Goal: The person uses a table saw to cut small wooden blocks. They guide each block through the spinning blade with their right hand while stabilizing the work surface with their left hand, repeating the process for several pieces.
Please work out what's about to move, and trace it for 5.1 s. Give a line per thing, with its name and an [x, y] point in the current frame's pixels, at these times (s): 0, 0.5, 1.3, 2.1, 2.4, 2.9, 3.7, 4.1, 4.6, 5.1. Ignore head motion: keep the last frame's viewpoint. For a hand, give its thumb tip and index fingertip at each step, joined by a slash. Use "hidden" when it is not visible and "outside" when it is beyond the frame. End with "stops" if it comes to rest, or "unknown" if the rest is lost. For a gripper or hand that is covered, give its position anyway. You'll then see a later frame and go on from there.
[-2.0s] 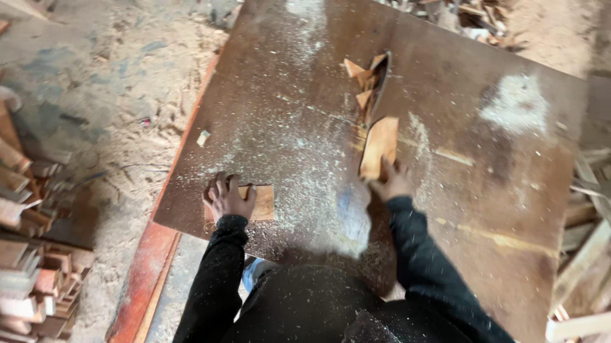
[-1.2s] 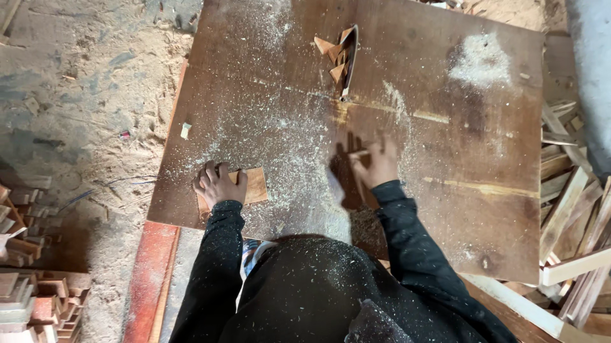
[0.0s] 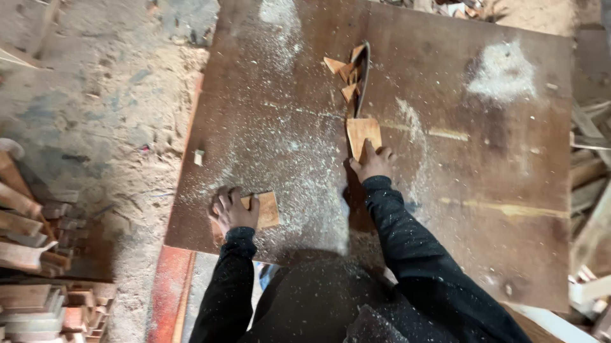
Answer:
small wooden block: [364, 139] [364, 153] [366, 134] [378, 105] [367, 131] [370, 138] [366, 128] [368, 115] [374, 112] [369, 124]
right hand: [352, 163]/[370, 141] [353, 179]/[370, 155] [365, 156]/[374, 134] [371, 127]/[380, 104] [363, 159]/[372, 134] [365, 169]/[373, 145] [364, 159]/[370, 135] [365, 143]/[371, 122] [369, 144]/[374, 119] [373, 155]/[373, 135]

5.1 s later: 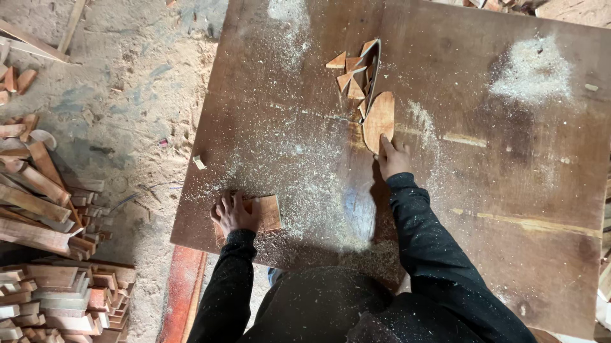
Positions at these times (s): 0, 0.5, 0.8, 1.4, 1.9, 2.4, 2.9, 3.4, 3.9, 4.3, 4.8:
small wooden block: [379, 122] [379, 118] [381, 110] [388, 107] [384, 118] [387, 106] [393, 100] [383, 173] [375, 170] [384, 173] [393, 140]
right hand: [383, 155]/[383, 134] [374, 153]/[383, 131] [374, 145]/[384, 124] [382, 144]/[388, 125] [376, 151]/[381, 131] [384, 136]/[384, 123] [388, 131]/[387, 117] [378, 202]/[395, 191] [365, 186]/[391, 154] [373, 198]/[397, 163] [404, 163]/[392, 139]

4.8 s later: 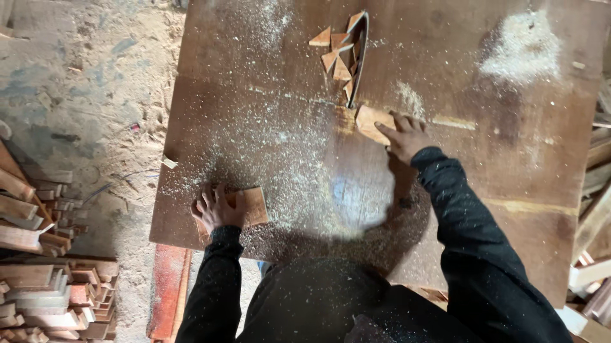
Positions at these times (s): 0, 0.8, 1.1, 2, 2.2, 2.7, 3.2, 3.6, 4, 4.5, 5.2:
small wooden block: [378, 126] [373, 116] [372, 116] [368, 109] [371, 110] [370, 110] [371, 119] [370, 118] [367, 113] [369, 102] [369, 119]
right hand: [389, 150]/[376, 125] [381, 141]/[373, 117] [372, 141]/[372, 117] [364, 134]/[369, 111] [365, 134]/[371, 112] [368, 143]/[375, 114] [376, 151]/[379, 130] [371, 148]/[377, 130] [362, 144]/[373, 126] [358, 135]/[370, 116] [379, 152]/[374, 137]

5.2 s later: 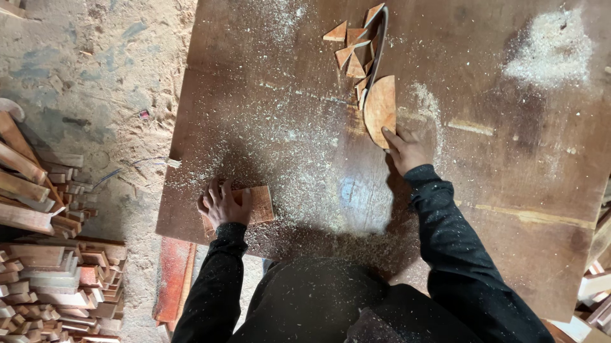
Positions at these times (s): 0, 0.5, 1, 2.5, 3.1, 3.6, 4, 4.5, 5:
small wooden block: [380, 111] [381, 113] [381, 108] [386, 93] [389, 86] [393, 74] [391, 86] [388, 82] [394, 76]
right hand: [389, 147]/[385, 131] [389, 147]/[384, 130] [382, 144]/[380, 128] [377, 129]/[381, 111] [372, 122]/[385, 103] [372, 111]/[386, 92] [378, 121]/[387, 103] [370, 118]/[382, 99] [375, 106]/[385, 92]

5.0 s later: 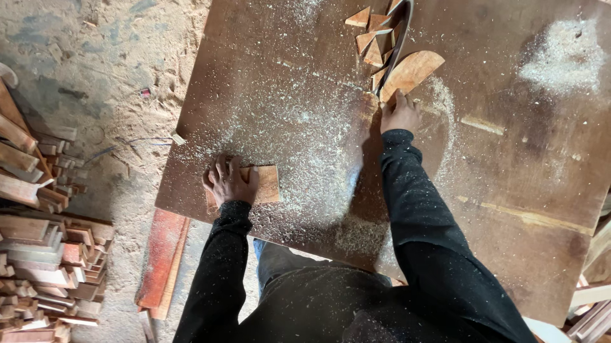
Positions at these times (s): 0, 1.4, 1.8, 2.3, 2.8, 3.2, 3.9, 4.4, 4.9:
small wooden block: [411, 74] [415, 83] [409, 93] [358, 153] [352, 113] [351, 73] [321, 129] [336, 181] hidden
pile of triangular wood offcuts: [375, 38] [375, 38] [375, 38] [375, 38] [375, 38] [367, 19] hidden hidden hidden
left hand: [250, 167]/[236, 158] [250, 168]/[237, 158] [247, 169]/[232, 158] [329, 161]/[316, 134] [335, 117]/[331, 101] [338, 61]/[329, 44] [308, 145]/[307, 130] [323, 184]/[321, 171] [16, 203]/[9, 207]
right hand: [388, 103]/[399, 90] [407, 101]/[429, 65] [405, 112]/[425, 78] [358, 169]/[383, 142] [387, 188]/[406, 172] [388, 288]/[402, 283] [390, 237]/[392, 227] [401, 230]/[397, 220] [414, 208]/[415, 204]

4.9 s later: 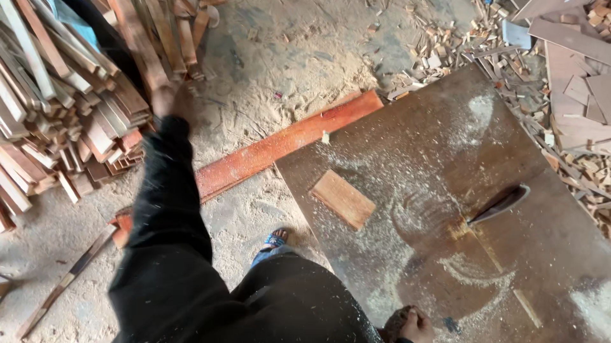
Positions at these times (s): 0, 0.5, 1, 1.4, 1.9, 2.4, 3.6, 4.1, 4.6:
small wooden block: [343, 199] [343, 199] [343, 183] [401, 210] [437, 244] [411, 238] [454, 200] [470, 187] [449, 209]
left hand: [163, 67]/[149, 64] [296, 162]/[290, 151] [325, 198]/[343, 167] [379, 226]/[375, 198] [413, 253]/[405, 229] [389, 244]/[381, 241] [312, 176]/[308, 154] stops
right hand: [415, 302]/[416, 301] [386, 276]/[397, 277] [365, 245]/[380, 232] [389, 255]/[404, 246] [424, 264]/[441, 255] [385, 254]/[411, 246] [427, 213]/[446, 205] [441, 199]/[462, 193] [414, 232]/[440, 214]

